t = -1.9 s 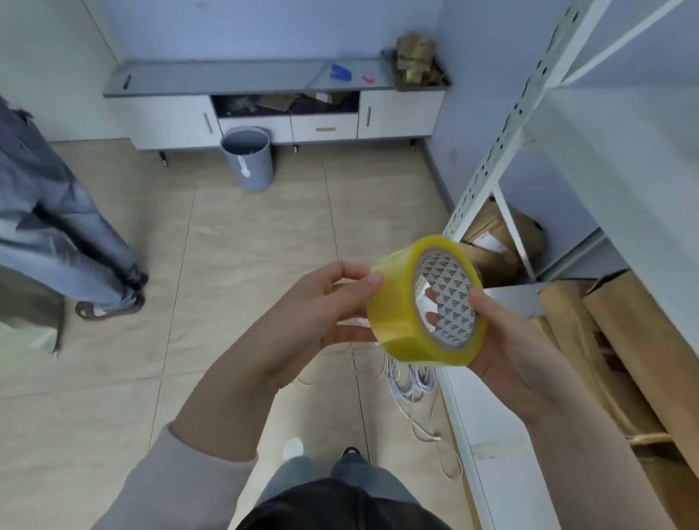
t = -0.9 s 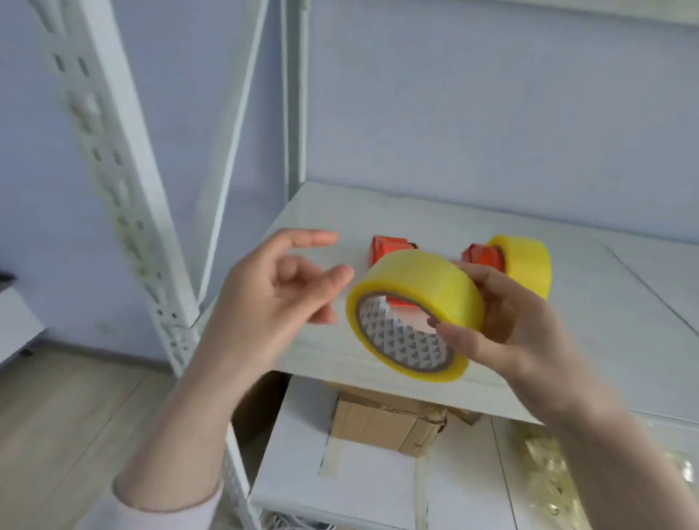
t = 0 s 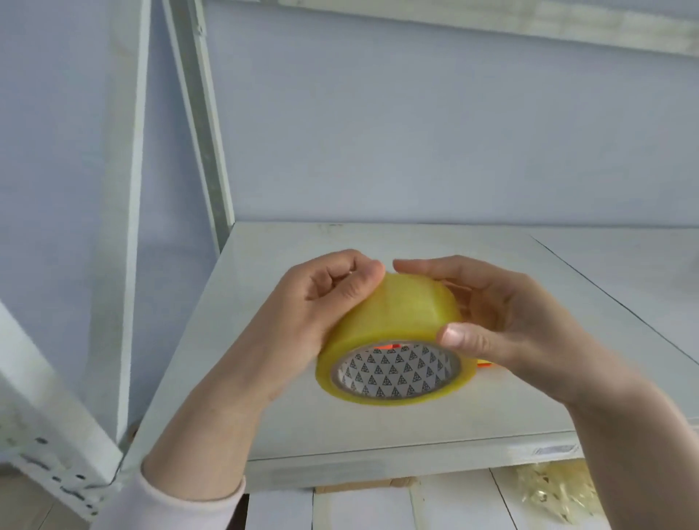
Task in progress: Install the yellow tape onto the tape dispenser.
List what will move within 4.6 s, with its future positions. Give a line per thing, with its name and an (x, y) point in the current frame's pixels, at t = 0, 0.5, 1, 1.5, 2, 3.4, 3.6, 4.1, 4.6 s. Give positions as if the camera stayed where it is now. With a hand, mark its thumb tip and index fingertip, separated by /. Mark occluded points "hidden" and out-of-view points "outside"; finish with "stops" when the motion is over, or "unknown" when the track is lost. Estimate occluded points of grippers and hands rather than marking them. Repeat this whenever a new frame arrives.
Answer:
yellow tape roll: (396, 339) (396, 325) (414, 312) (387, 322) (390, 321) (369, 318) (366, 324) stops
orange tape dispenser: (388, 348) (388, 348) (355, 324) (351, 315) (357, 304) (344, 314) (343, 317) stops
left hand: (387, 254)/(397, 296) (376, 232)/(382, 244) (369, 335)/(358, 319) (346, 303)/(359, 308) (344, 269)/(350, 292) (381, 325)/(389, 298) (366, 320)/(372, 291) (369, 307)/(380, 304) (369, 314)/(384, 297)
right hand: (443, 343)/(392, 271) (409, 353)/(405, 274) (402, 295)/(440, 267) (372, 334)/(369, 319) (381, 329)/(372, 317) (374, 319)/(381, 272) (367, 329)/(370, 285) (368, 305)/(376, 306) (374, 317)/(380, 320)

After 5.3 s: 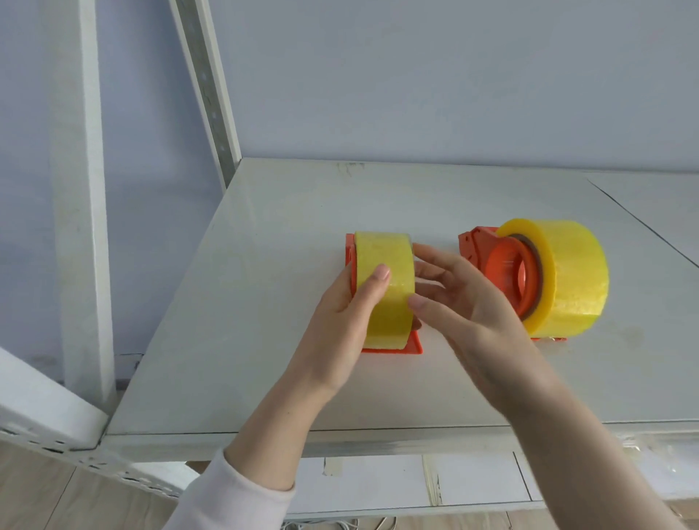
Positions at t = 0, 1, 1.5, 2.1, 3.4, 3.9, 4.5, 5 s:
yellow tape roll: (386, 290) (384, 290) (383, 290) (386, 292) (378, 305) (384, 313) (376, 309) (378, 314)
orange tape dispenser: (353, 279) (352, 279) (354, 274) (355, 273) (409, 303) (415, 306) stops
left hand: (396, 266)/(412, 262) (374, 264)/(408, 283) (369, 254)/(405, 297) (373, 255)/(409, 296) (408, 269)/(415, 299) (390, 296)/(406, 286) (390, 266)/(399, 285) (393, 276)/(409, 289)
right hand: (409, 301)/(403, 249) (391, 278)/(387, 262) (400, 286)/(395, 258) (384, 259)/(398, 257) (385, 167)/(403, 137) (421, 188)/(433, 170) (447, 179)/(453, 157) (377, 237)/(381, 238)

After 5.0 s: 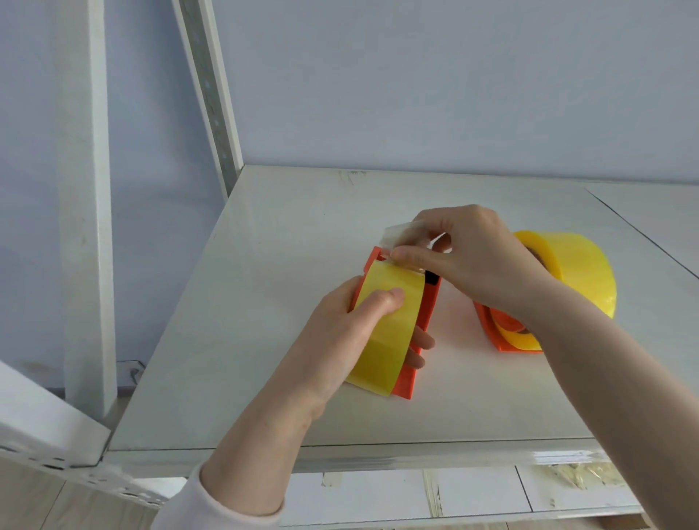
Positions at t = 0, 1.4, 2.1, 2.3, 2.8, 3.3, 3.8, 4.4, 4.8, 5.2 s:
yellow tape roll: (386, 326) (365, 312) (370, 316) (373, 315) (367, 310) (370, 314) (378, 309) stops
orange tape dispenser: (421, 322) (372, 236) (382, 240) (386, 236) (378, 236) (378, 235) (375, 229) (379, 224) stops
left hand: (402, 289)/(417, 302) (381, 302)/(387, 273) (381, 315)/(389, 282) (383, 316)/(393, 280) (373, 306)/(386, 275) (381, 312)/(390, 278) (389, 318)/(395, 274) stops
right hand: (385, 248)/(389, 249) (445, 212)/(449, 215) (475, 163)/(452, 150) (488, 157)/(450, 133) (522, 123)/(467, 135) (439, 223)/(507, 106) (412, 212)/(496, 104) (428, 222)/(482, 91) (408, 215)/(474, 117) (404, 220)/(488, 105)

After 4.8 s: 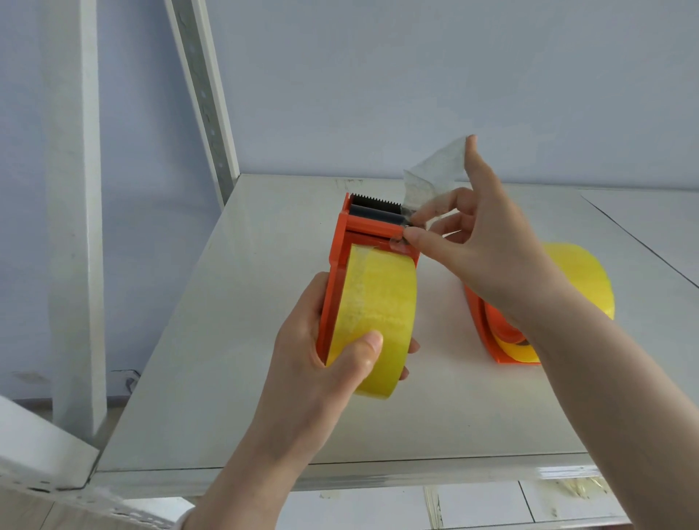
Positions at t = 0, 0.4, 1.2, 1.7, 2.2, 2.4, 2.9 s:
yellow tape roll: (374, 319) (376, 319) (378, 327) (385, 335) (343, 264) (354, 276) (366, 308)
orange tape dispenser: (374, 238) (374, 239) (383, 248) (398, 254) (405, 254) (409, 275) (407, 312)
left hand: (385, 335)/(389, 283) (388, 336)/(392, 285) (386, 343)/(399, 297) (392, 354)/(406, 306) (333, 256)/(372, 252) (354, 258)/(381, 269) (368, 281)/(392, 275)
right hand: (403, 227)/(469, 128) (400, 232)/(483, 118) (418, 224)/(481, 96) (447, 155)/(452, 129) (407, 276)/(394, 272) (390, 323)/(387, 292) (372, 384)/(371, 352)

